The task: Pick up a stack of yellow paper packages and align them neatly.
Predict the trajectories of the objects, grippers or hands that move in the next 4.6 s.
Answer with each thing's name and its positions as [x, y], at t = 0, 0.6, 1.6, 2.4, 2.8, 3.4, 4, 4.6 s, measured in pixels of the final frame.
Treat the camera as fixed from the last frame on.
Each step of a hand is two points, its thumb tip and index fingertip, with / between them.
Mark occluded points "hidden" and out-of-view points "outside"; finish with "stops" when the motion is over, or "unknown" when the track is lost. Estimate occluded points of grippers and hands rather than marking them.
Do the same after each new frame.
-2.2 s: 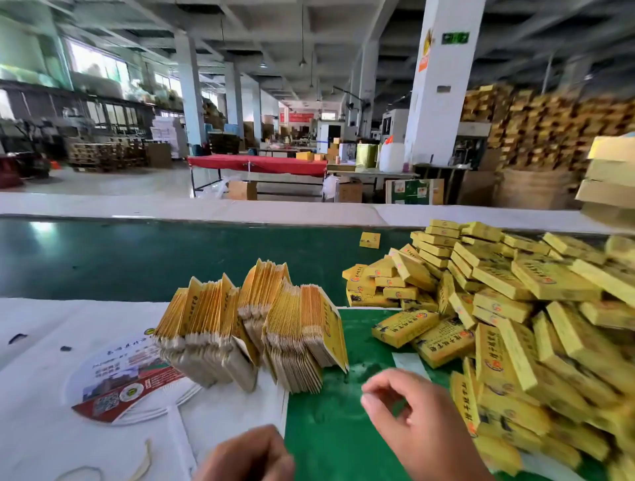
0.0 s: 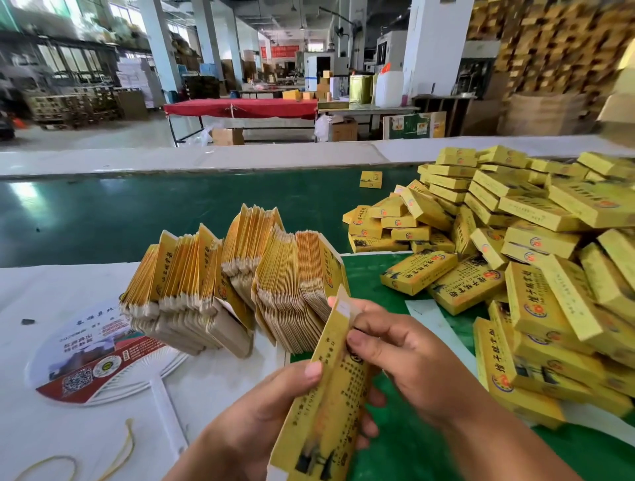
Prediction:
yellow printed paper box: [325, 397] [328, 365] [324, 363] [317, 370] [313, 375] [339, 383] [345, 394] [338, 394]
left hand: [354, 411]/[357, 425] [359, 383]/[345, 331] [288, 325]/[314, 337] unknown
right hand: [351, 334]/[342, 358] [328, 348]/[322, 333] [348, 318]/[335, 350] [359, 323]/[347, 283] [350, 339]/[342, 319] [360, 324]/[358, 343] [355, 328]/[357, 336] [349, 338]/[336, 328]

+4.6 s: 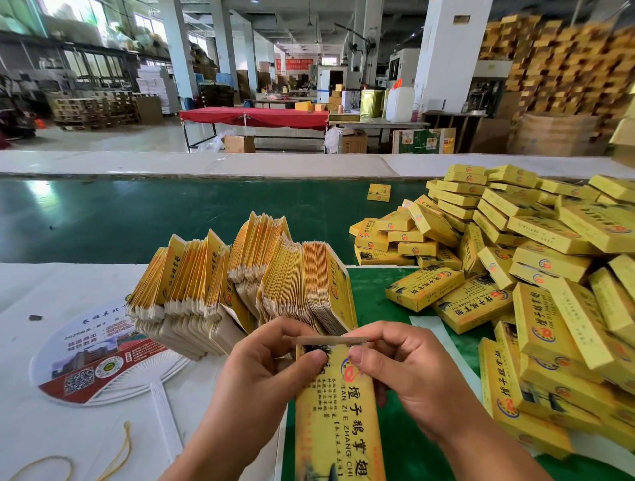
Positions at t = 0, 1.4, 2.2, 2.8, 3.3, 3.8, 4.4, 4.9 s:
yellow printed paper box: [338, 412] [330, 374] [328, 381] [361, 367] [329, 368] stops
left hand: [330, 364]/[320, 351] [373, 418]/[330, 334] [359, 417]/[322, 339] [356, 415]/[354, 321] [331, 366]/[332, 341] [319, 356]/[312, 333] [322, 352]/[319, 355] [318, 358]/[313, 314]
right hand: [352, 354]/[339, 342] [338, 352]/[348, 360] [339, 354]/[329, 347] [397, 317]/[382, 321] [361, 341]/[346, 326] [353, 357]/[341, 329] [354, 350]/[356, 358] [355, 354]/[348, 308]

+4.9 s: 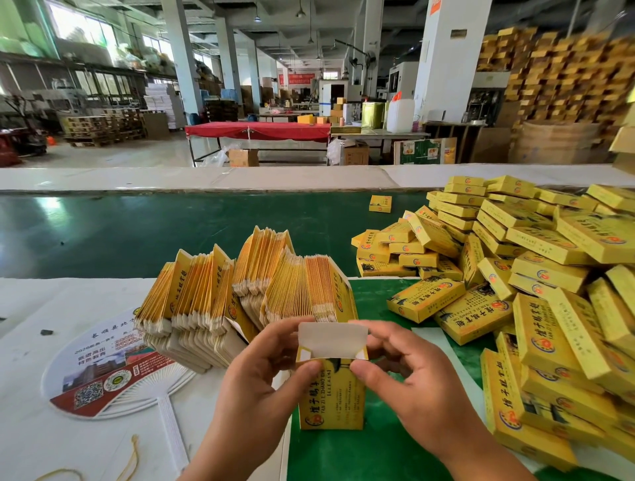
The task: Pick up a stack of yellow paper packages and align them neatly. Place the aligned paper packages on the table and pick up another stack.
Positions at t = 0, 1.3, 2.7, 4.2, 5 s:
yellow printed paper box: [332, 385] [327, 375] [332, 393] [437, 395] [454, 385]
left hand: [319, 371]/[314, 327] [366, 413]/[327, 339] [318, 350]/[333, 350] [346, 385]/[341, 377] [346, 393]/[343, 399]
right hand: [355, 367]/[348, 322] [343, 363]/[346, 357] [339, 373]/[327, 342] [446, 364]/[454, 348] [381, 385]/[396, 327]

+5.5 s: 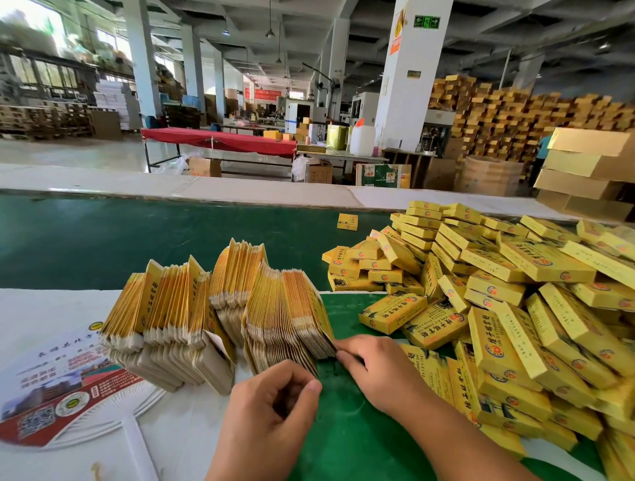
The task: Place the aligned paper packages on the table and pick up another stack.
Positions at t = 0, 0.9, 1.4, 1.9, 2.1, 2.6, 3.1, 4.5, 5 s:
yellow printed paper box: [320, 312] [321, 422] [300, 433] [310, 438] [315, 436] [312, 404] [291, 392] [345, 386] [334, 403]
right hand: [336, 347]/[329, 336] [352, 361]/[346, 345] [348, 371]/[331, 356] [325, 401]/[312, 415] [329, 386]/[327, 380] [312, 414]/[299, 398] [308, 383]/[301, 402] [351, 374]/[348, 399] [362, 376]/[356, 338]

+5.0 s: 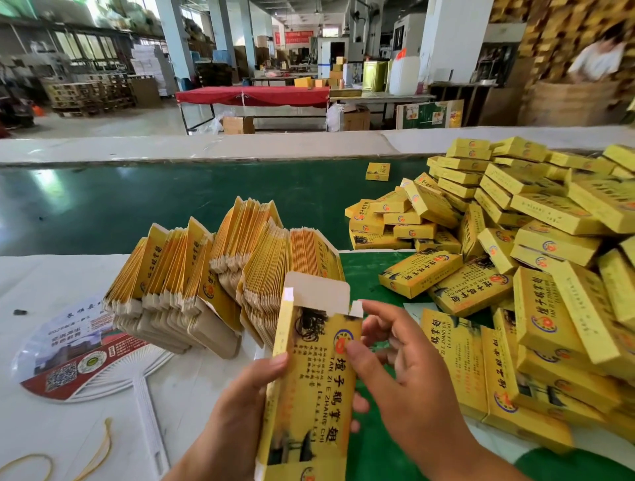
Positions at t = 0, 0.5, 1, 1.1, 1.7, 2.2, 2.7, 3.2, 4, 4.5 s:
yellow printed paper box: [310, 387] [310, 394] [325, 396] [324, 397] [328, 417] [317, 400] [325, 409] [322, 410] [328, 378] [325, 378]
left hand: [291, 328]/[342, 331] [271, 403]/[335, 374] [318, 378]/[315, 326] [314, 365]/[303, 318] [319, 364]/[313, 381] [306, 355]/[294, 307] [302, 347]/[308, 345] [312, 353]/[311, 342] [357, 437]/[327, 324] [359, 423]/[311, 311]
right hand: [352, 354]/[354, 307] [351, 353]/[343, 344] [353, 336]/[343, 340] [350, 340]/[341, 344] [344, 350]/[350, 382] [339, 357]/[333, 317] [347, 355]/[331, 341] [346, 352]/[333, 356] [340, 339]/[354, 366] [338, 354]/[340, 366]

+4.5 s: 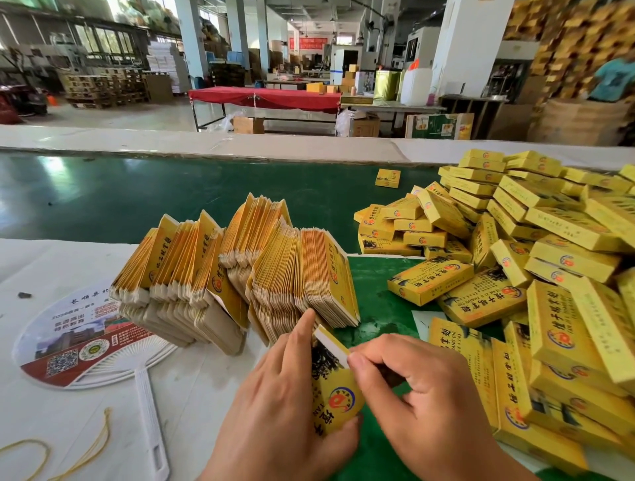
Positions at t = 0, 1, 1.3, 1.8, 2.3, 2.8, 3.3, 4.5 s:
yellow printed paper box: [333, 382] [358, 375] [326, 360] [334, 375] [333, 378] [334, 393] [325, 390] [329, 370]
left hand: [367, 431]/[321, 311] [344, 424]/[373, 372] [319, 365]/[318, 332] [311, 360]/[303, 323] [317, 354]/[312, 355] [327, 362]/[313, 366] [311, 359]/[313, 336] [362, 422]/[331, 331]
right hand: [349, 357]/[350, 370] [376, 328]/[382, 347] [372, 327]/[343, 336] [360, 361]/[351, 334] [353, 364]/[357, 322] [366, 366]/[368, 368] [363, 363]/[346, 335] [341, 368]/[351, 352]

